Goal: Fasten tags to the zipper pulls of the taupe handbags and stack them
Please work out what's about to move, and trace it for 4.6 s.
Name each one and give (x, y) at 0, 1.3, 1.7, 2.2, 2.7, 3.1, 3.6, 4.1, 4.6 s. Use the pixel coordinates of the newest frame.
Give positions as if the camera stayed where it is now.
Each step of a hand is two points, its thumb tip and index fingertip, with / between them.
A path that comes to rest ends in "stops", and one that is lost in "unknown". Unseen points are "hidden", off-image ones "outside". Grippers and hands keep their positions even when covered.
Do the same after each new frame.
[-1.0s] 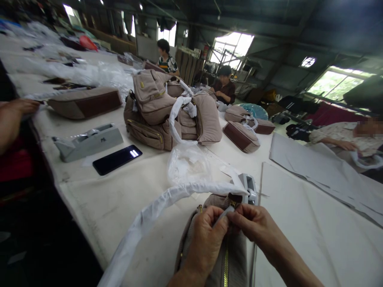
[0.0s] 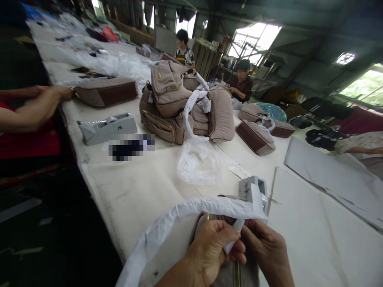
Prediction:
taupe ribbed handbag with wrapped strap: (232, 259) (234, 263) (237, 278) outside (240, 282) (212, 280) (212, 251) (210, 208) (208, 205)
small white paper tag: (235, 231) (235, 245) (238, 241) (239, 225) (246, 254) (252, 279) (238, 258) hidden hidden
left hand: (241, 229)/(235, 238) (243, 232)/(242, 241) (241, 236)/(246, 237) (241, 225)/(244, 242) (219, 257)/(218, 236) (211, 239)/(211, 212) (191, 232)/(199, 227) (188, 207)/(190, 206) (184, 202)/(187, 204)
right hand: (239, 225)/(240, 233) (254, 244)/(240, 234) (259, 259)/(254, 244) (247, 217)/(250, 197) (306, 238)/(282, 226) (279, 259)/(263, 242) (240, 182)/(237, 171) (192, 165)/(192, 163) (194, 166)/(195, 166)

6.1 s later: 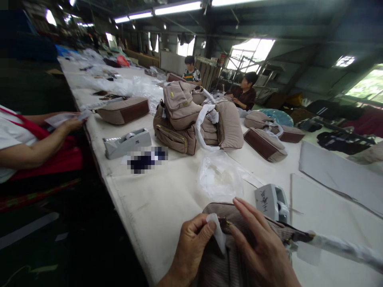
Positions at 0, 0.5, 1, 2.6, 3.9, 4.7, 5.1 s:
taupe ribbed handbag with wrapped strap: (233, 251) (224, 248) (227, 251) (245, 225) (223, 241) (225, 243) (229, 248)
small white paper tag: (217, 230) (192, 223) (195, 222) hidden (202, 205) (204, 210) (205, 215)
left hand: (216, 221)/(222, 225) (199, 225)/(195, 229) (201, 220)/(203, 228) (221, 213)/(219, 220) (206, 209)/(206, 212) (208, 211)/(209, 211) (208, 217)/(211, 217)
right hand: (230, 226)/(227, 204) (222, 222)/(216, 218) (224, 221)/(216, 216) (219, 224)/(216, 204) (213, 206)/(211, 211) (215, 212)/(211, 216) (219, 219)/(213, 222)

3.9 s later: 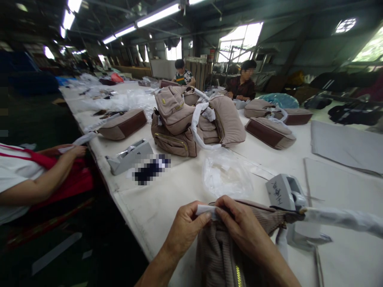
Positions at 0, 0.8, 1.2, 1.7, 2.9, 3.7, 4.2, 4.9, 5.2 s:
taupe ribbed handbag with wrapped strap: (233, 247) (235, 249) (241, 254) (241, 259) (243, 251) (239, 246) (242, 252) (236, 257) (228, 252)
small white paper tag: (206, 210) (210, 215) (211, 220) (219, 225) (212, 220) (210, 221) (211, 221) (218, 226) (217, 226)
left hand: (211, 214)/(212, 217) (214, 216)/(216, 215) (215, 221)/(218, 222) (217, 229)/(226, 235) (216, 222)/(214, 233) (214, 221)/(211, 230) (215, 222)/(213, 230) (224, 226)/(221, 231) (224, 226)/(223, 230)
right hand: (219, 210)/(217, 216) (221, 216)/(217, 220) (227, 223)/(220, 227) (225, 225)/(226, 229) (350, 243)/(339, 241) (326, 227)/(323, 228) (326, 255)/(323, 260) (238, 238)/(244, 251) (219, 226)/(228, 242)

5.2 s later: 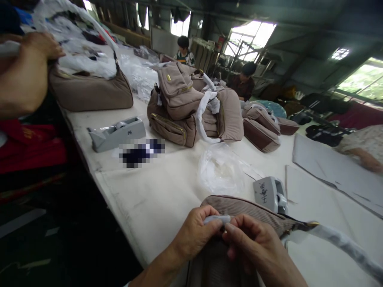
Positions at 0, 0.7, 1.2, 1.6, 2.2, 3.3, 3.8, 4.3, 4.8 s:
taupe ribbed handbag with wrapped strap: (227, 247) (224, 246) (227, 252) (231, 259) (235, 262) (245, 259) (244, 243) (241, 244) (239, 247)
small white paper tag: (217, 220) (218, 223) (222, 224) (224, 226) (223, 225) (224, 221) (221, 220) (218, 220) (215, 219)
left hand: (224, 221)/(221, 224) (226, 224)/(223, 229) (228, 226)/(228, 230) (229, 229)/(232, 231) (229, 225)/(230, 230) (233, 222)/(237, 225) unknown
right hand: (224, 222)/(228, 237) (223, 219)/(229, 237) (226, 224)/(233, 238) (229, 226)/(235, 241) (229, 229)/(232, 243) (248, 233)/(236, 221) (244, 211)/(230, 211) (225, 210)/(224, 215) (229, 214)/(228, 221)

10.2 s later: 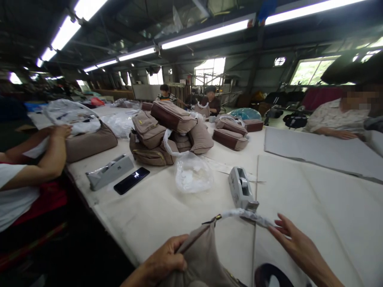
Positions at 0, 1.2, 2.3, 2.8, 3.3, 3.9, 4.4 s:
taupe handbag with front pocket and gold plate: (200, 263) hidden (186, 256) (172, 238) (184, 212) (176, 229) (176, 229)
grey tape dispenser with handwriting: (242, 190) (238, 173) (237, 163) stops
coiled dark brown strap: (272, 277) (272, 277) (224, 242) (200, 205) stops
large white packing paper sheets: (320, 219) (320, 219) (320, 219) (320, 219) outside outside outside
right hand: (262, 219)/(268, 209) (239, 177)/(250, 179) (229, 252)/(230, 247) (241, 215)/(236, 211) outside (311, 286)/outside (324, 279)/outside

